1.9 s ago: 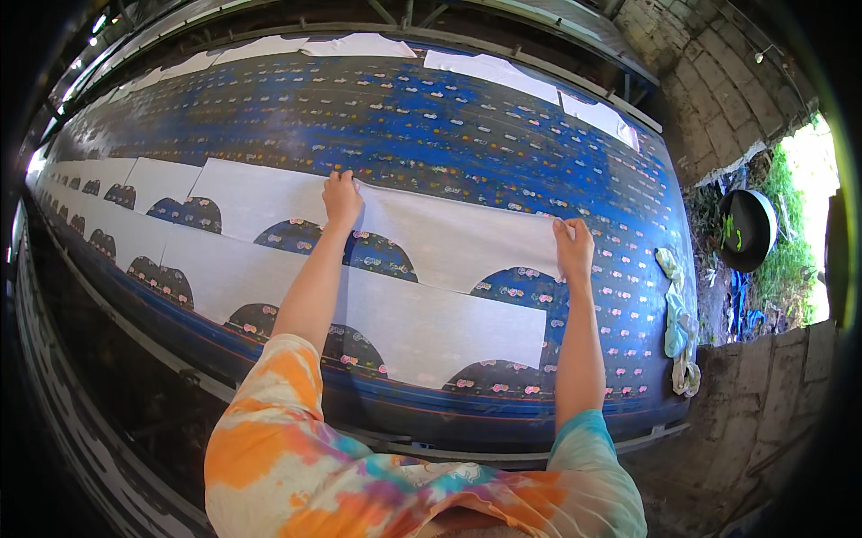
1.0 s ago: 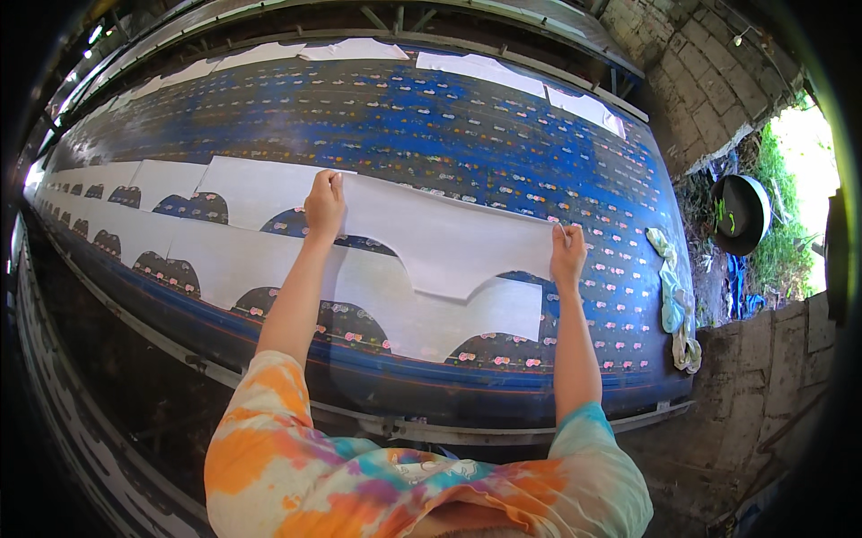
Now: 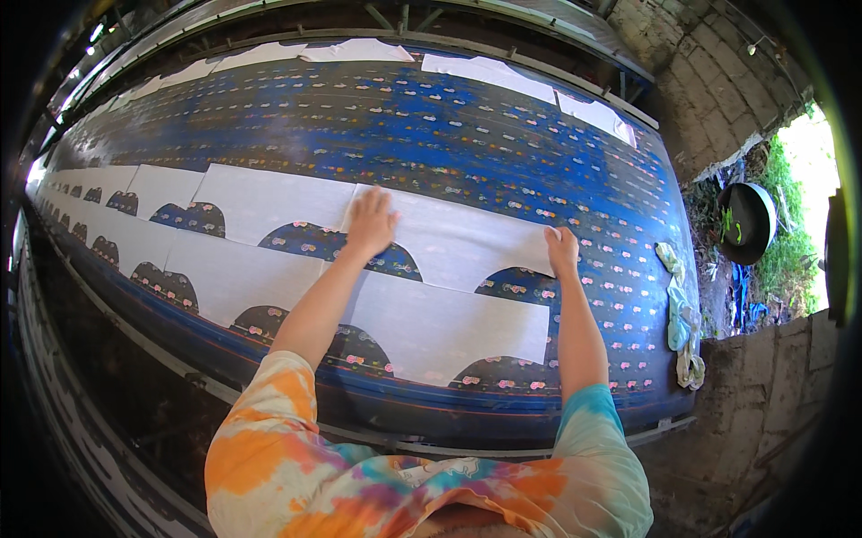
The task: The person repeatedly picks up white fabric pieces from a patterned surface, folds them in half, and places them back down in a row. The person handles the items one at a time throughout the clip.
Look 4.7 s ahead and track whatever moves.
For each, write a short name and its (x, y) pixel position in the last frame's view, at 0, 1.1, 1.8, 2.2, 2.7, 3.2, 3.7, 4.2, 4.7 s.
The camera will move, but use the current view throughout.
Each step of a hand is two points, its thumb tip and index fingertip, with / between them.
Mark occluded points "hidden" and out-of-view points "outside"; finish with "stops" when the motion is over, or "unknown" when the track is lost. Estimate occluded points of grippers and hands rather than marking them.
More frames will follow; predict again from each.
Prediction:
left hand: (395, 214)/(385, 194) (487, 296)/(479, 260) unknown
right hand: (547, 229)/(551, 234) (575, 335)/(579, 337) (646, 456)/(655, 444) (661, 458)/(675, 441) (706, 412)/(721, 391) (719, 372)/(729, 351) (715, 327)/(720, 305) (708, 228)/(707, 208) (689, 149)/(686, 132)

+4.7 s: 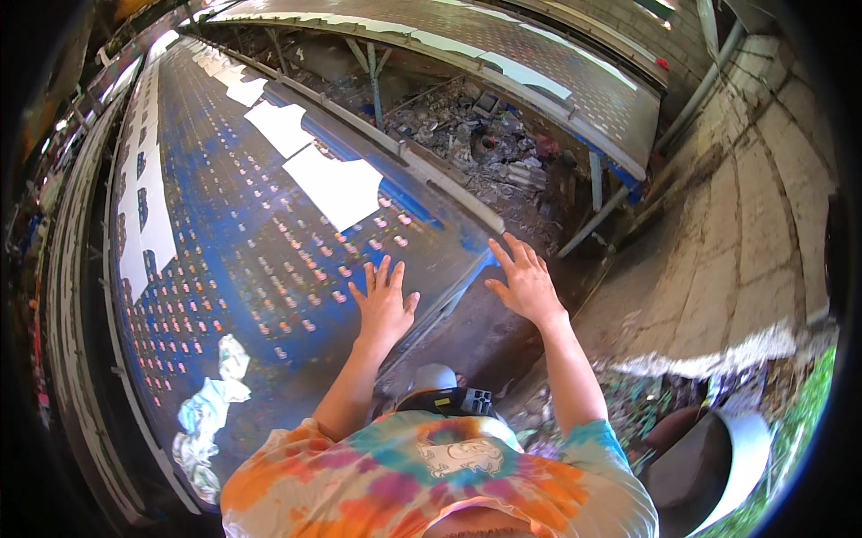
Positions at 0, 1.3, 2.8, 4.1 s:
white fabric piece: (334, 184) (334, 184) (336, 178) (318, 144)
left hand: (414, 295)/(397, 264) (471, 183)/(446, 188) (343, 171)/(341, 168) (328, 184)/(328, 190)
right hand: (492, 283)/(494, 241) (472, 129)/(449, 114) (303, 187)/(282, 193) (288, 131)/(283, 131)

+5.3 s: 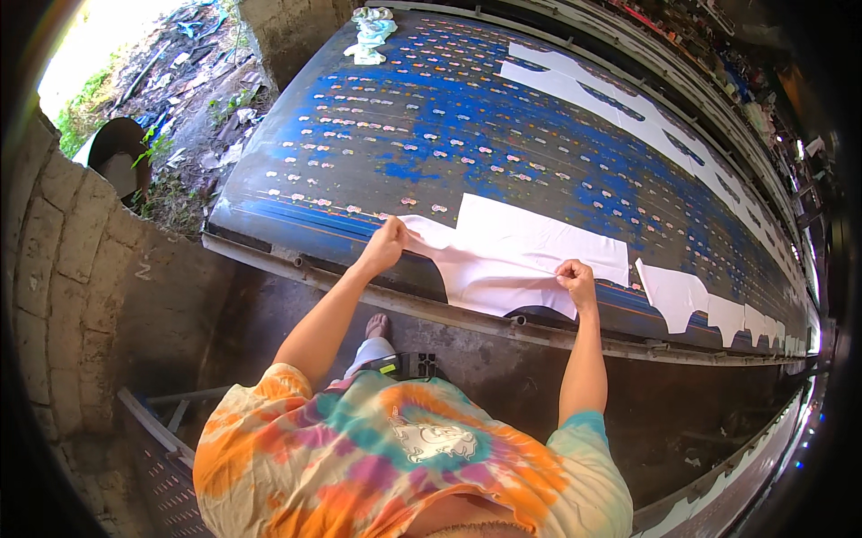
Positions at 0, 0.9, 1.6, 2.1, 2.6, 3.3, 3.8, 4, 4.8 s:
white fabric piece: (482, 274) (592, 282) (347, 218) (320, 155) (324, 145) (337, 143) (341, 142) (334, 141) (351, 137)
left hand: (403, 229)/(405, 229) (485, 189)/(482, 188) (287, 152)/(284, 153) (302, 145)/(298, 140) (313, 139)/(311, 135) (319, 140)/(318, 136) (324, 142)/(319, 134) (348, 166)/(347, 153) (470, 190)/(456, 162)
right hand: (558, 278)/(559, 276) (667, 295)/(665, 292) (517, 214)/(515, 221) (468, 171)/(474, 180) (474, 168)/(481, 177) (480, 167)/(486, 175) (480, 171)/(487, 181) stops

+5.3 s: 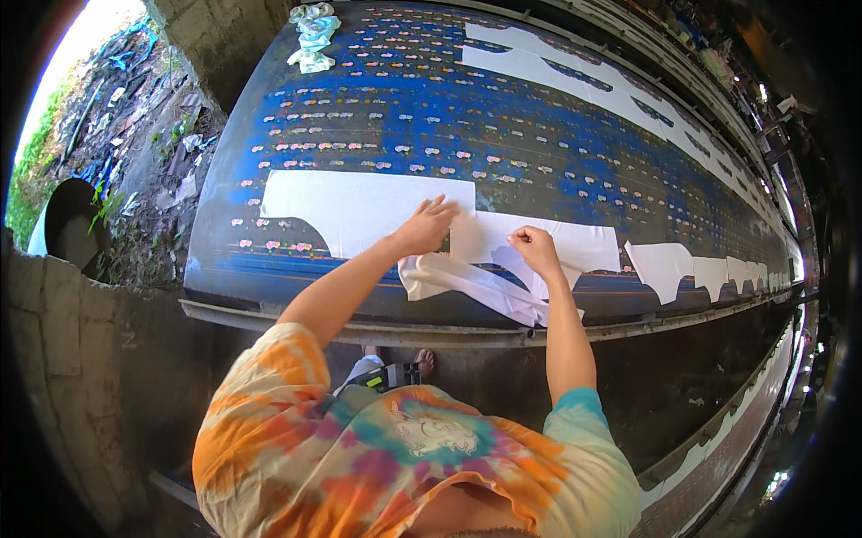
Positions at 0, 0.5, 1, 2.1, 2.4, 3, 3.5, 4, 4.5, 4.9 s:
white fabric piece: (478, 285) (467, 272) (425, 219) (404, 231) (399, 230) (414, 253) (439, 250) (415, 240) (380, 174) (380, 153)
left hand: (447, 230)/(454, 213) (406, 253)/(405, 247) (370, 147)/(378, 147) (376, 220)/(386, 204) (354, 207)/(359, 201) (348, 242)/(350, 234) (336, 231)/(336, 225) (298, 222)/(299, 216) (287, 137)/(284, 143) (297, 117)/(292, 120)
right hand: (508, 238)/(512, 240) (501, 285)/(506, 276) (474, 259)/(474, 256) (466, 257)/(469, 250) (473, 242)/(474, 237) (511, 215)/(512, 213) (532, 250)/(544, 252) (533, 212)/(535, 202) (470, 141)/(474, 144) (467, 123)/(473, 129)

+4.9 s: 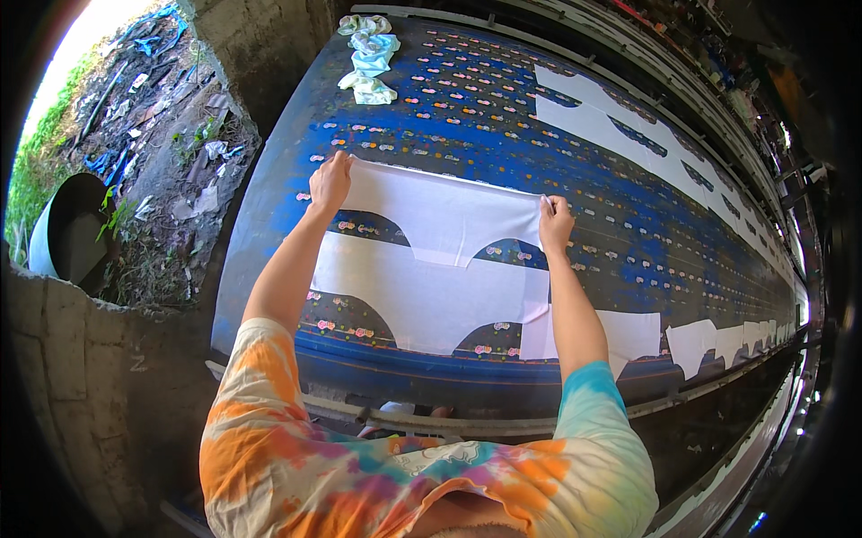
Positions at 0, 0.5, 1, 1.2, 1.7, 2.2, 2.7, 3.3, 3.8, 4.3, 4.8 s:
white fabric piece: (617, 336) (617, 336) (617, 336) (617, 336) (617, 336) (617, 336) (617, 336) (629, 356) (653, 394) (624, 393) (623, 391)
left hand: (350, 160)/(344, 161) (351, 155)/(344, 157) (360, 164)/(355, 159) (395, 193)/(388, 176) (464, 195)/(441, 169) (544, 226)/(537, 200) (514, 281)/(516, 269) (617, 385)/(616, 380) (612, 393)/(611, 382) (572, 378)/(571, 373) (562, 381)/(570, 375)
right hand: (543, 197)/(547, 203) (541, 192)/(547, 200) (536, 192)/(544, 201) (536, 193)/(543, 201) (536, 190)/(543, 198) (547, 197)/(551, 202) (604, 286)/(604, 289) (628, 315)/(630, 307) (673, 361)/(672, 360) (645, 361)/(650, 355) (645, 360)/(647, 355)

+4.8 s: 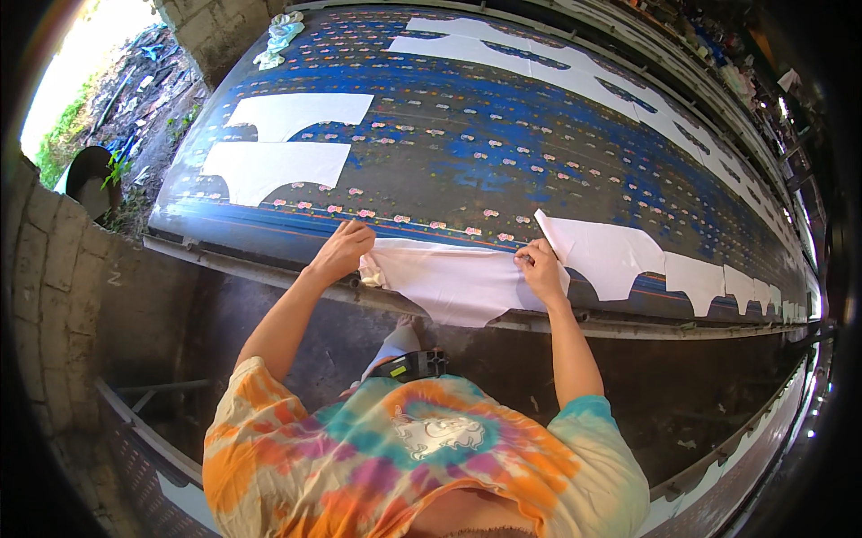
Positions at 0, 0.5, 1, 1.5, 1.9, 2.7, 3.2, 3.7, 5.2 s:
white fabric piece: (455, 280) (454, 281) (458, 287) (477, 293) (529, 332) (449, 357) (437, 202) (438, 180) (444, 177)
left hand: (365, 250)/(373, 244) (359, 267)/(368, 263) (364, 268)/(366, 265) (375, 259)/(375, 257) (394, 254)/(394, 247) (308, 252)/(293, 245) (347, 157)/(339, 152) (361, 148)/(357, 142) (554, 209)/(548, 182)
right hand: (518, 262)/(518, 253) (519, 265)/(519, 255) (514, 268)/(514, 264) (547, 306)/(554, 301) (587, 355)/(586, 346) (600, 354)/(594, 344) (545, 194)/(543, 201) (530, 175)/(534, 185) (552, 178)/(554, 193)

